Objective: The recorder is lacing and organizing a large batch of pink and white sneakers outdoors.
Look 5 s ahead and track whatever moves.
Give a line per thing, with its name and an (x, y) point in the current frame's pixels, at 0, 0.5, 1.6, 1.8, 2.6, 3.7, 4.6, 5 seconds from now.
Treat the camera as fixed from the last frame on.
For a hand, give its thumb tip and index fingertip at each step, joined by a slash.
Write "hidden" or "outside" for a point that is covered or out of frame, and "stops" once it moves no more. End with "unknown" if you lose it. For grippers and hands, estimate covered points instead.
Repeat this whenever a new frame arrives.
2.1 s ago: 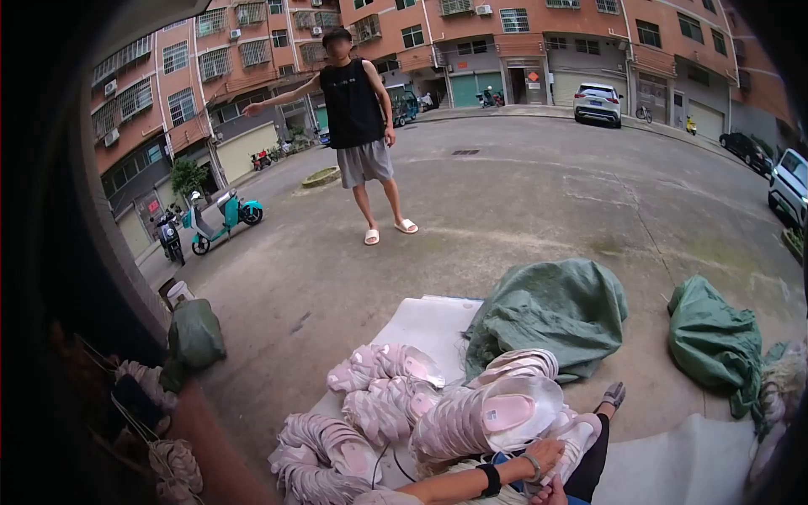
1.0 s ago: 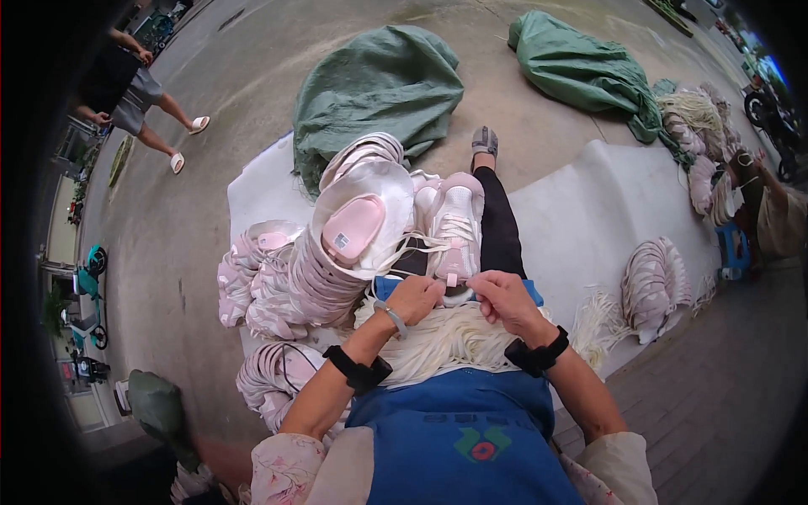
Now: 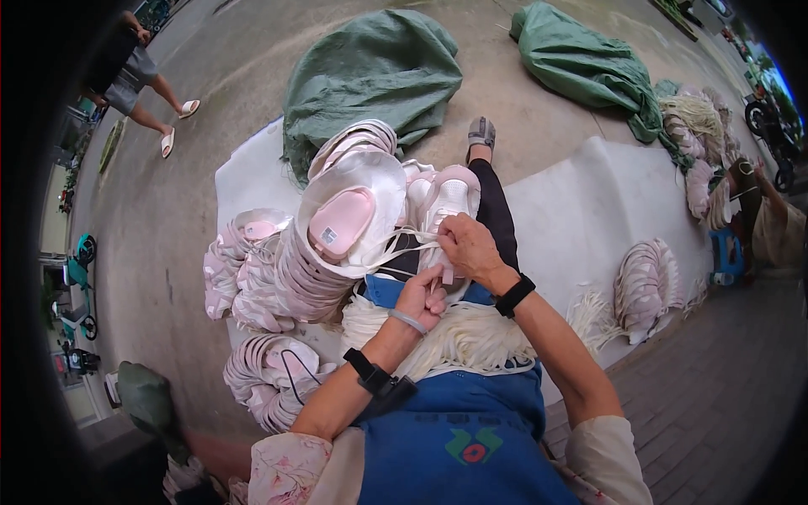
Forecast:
left hand: (437, 261)/(440, 268) (442, 256)/(448, 265) (439, 239)/(451, 243) (440, 242)/(448, 245) (445, 246)/(451, 248) (450, 231)/(458, 237) (455, 233)/(461, 238) (457, 234)/(463, 236)
right hand: (441, 237)/(445, 235) (446, 240)/(448, 234) (459, 240)/(460, 238) (445, 239)/(447, 235) (445, 231)/(450, 228) (444, 231)/(443, 225) (446, 235)/(444, 230) (446, 237)/(445, 236)

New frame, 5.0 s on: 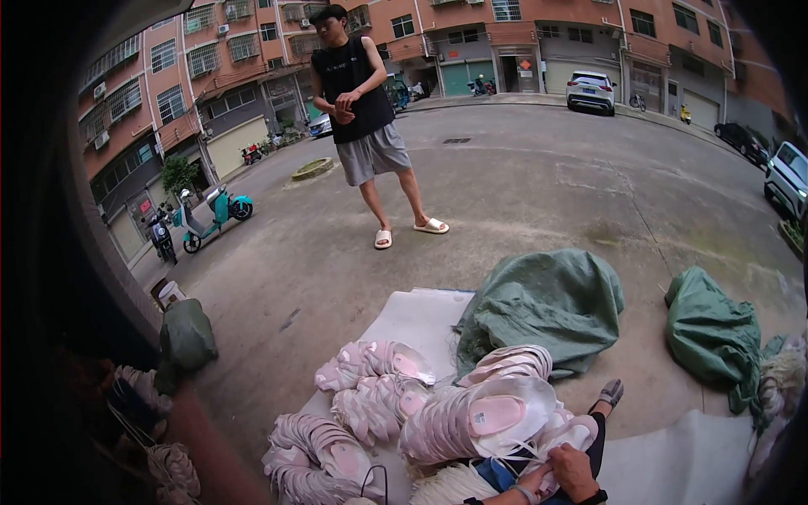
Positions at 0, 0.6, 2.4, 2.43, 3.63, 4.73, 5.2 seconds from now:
white shoelace: (537, 449) (537, 449) (550, 451) (549, 451) (549, 454) (554, 453) (545, 458)

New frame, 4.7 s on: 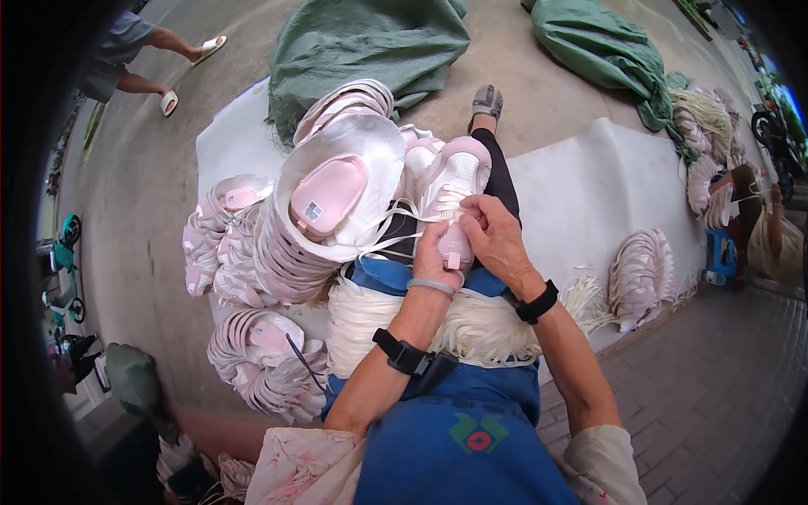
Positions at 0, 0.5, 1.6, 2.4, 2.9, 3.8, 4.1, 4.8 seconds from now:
white shoelace: (439, 208) (431, 221) (428, 219) (428, 219) (426, 219) (423, 206) (437, 219) (439, 216)
left hand: (444, 219)/(452, 213) (452, 223)/(461, 222) (462, 209)/(472, 207) (460, 205)/(471, 217) (462, 205)/(471, 221) (449, 206)/(461, 209) (459, 218)/(464, 229) (445, 222)/(447, 214)
right hand: (464, 220)/(463, 212) (460, 222)/(463, 220) (467, 218)/(469, 216) (468, 213)/(471, 212) (462, 213)/(467, 213) (464, 211)/(466, 212) (479, 224)/(478, 221) (471, 228)/(473, 227)

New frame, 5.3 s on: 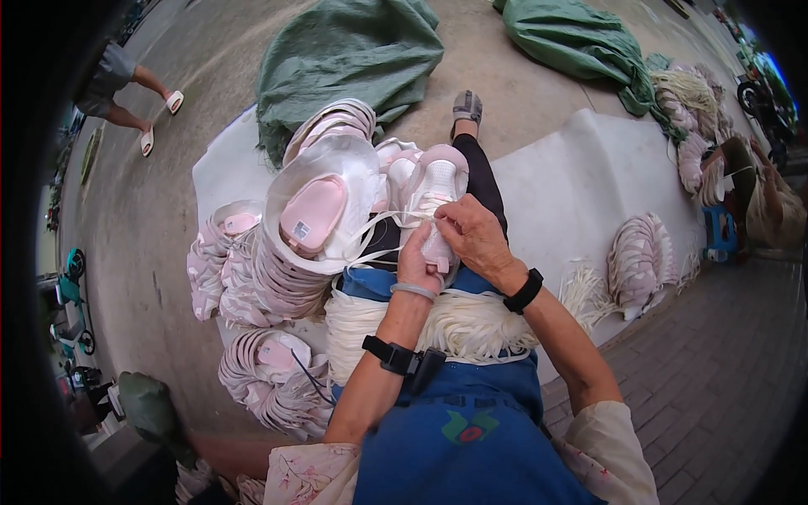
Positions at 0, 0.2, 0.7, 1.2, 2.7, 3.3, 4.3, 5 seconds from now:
white shoelace: (419, 216) (417, 214) (416, 211) (425, 214) (425, 216) (425, 214) (426, 221) (457, 219)
right hand: (443, 224)/(442, 215) (438, 223)/(439, 217) (441, 222)/(442, 220) (458, 224)/(458, 220) (455, 228)/(455, 227) (454, 229)/(454, 227) (470, 208)/(465, 215) (585, 287)/(587, 286)

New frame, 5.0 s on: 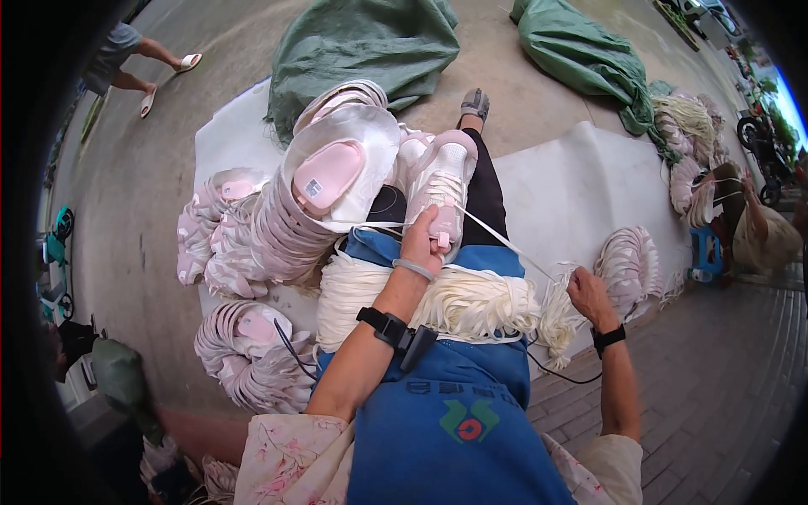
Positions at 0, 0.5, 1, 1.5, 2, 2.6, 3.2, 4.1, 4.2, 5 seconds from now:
white shoelace: (456, 206) (451, 200) (440, 197) (424, 196) (439, 202) stops
left hand: (434, 203)/(438, 209) (425, 206)/(433, 216) (390, 219)/(400, 228) (152, 160)/(148, 148) (387, 196)/(391, 188) (403, 189)/(403, 187) (414, 191)/(407, 193) (406, 209)/(399, 216) (408, 211)/(401, 219) (401, 202)/(401, 202)
right hand: (575, 281)/(576, 281) (565, 278)/(567, 279) (449, 244)/(473, 215) (460, 242)/(472, 238) (500, 230)/(503, 233) (515, 238)/(515, 226) (470, 222)/(476, 223) (481, 222)/(484, 207) (464, 220)/(467, 204) (489, 198)/(494, 202)

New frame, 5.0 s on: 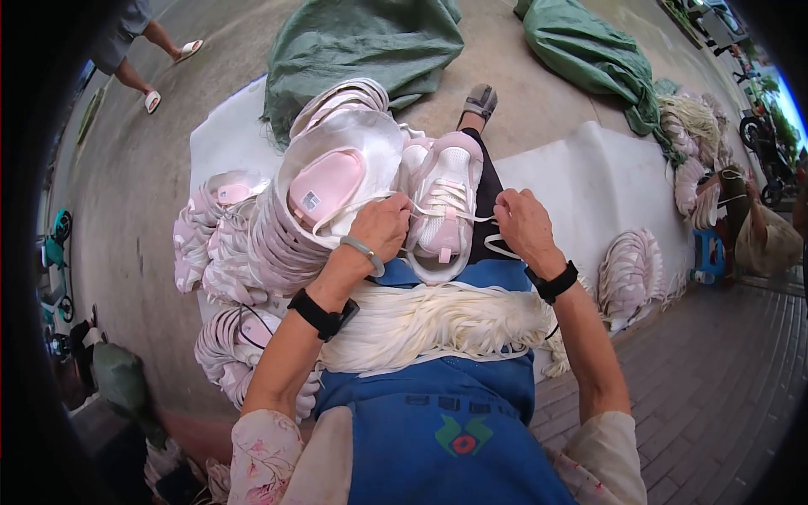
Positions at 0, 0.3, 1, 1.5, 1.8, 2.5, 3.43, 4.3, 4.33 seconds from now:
left hand: (404, 211)/(404, 211) (411, 208)/(411, 210) (417, 213)/(412, 212) (415, 212)/(413, 212) (424, 230)/(424, 212) (455, 274)/(456, 263) (447, 262)/(453, 247) (445, 295)/(435, 288) (445, 302)/(436, 295)
right hand: (497, 207)/(501, 210) (440, 235)/(441, 235) (423, 227)/(429, 226) (421, 226)/(426, 220) (431, 229)/(440, 225) (474, 278)/(479, 277) (470, 264)/(475, 269) (510, 258)/(508, 257) (510, 260)/(509, 259)

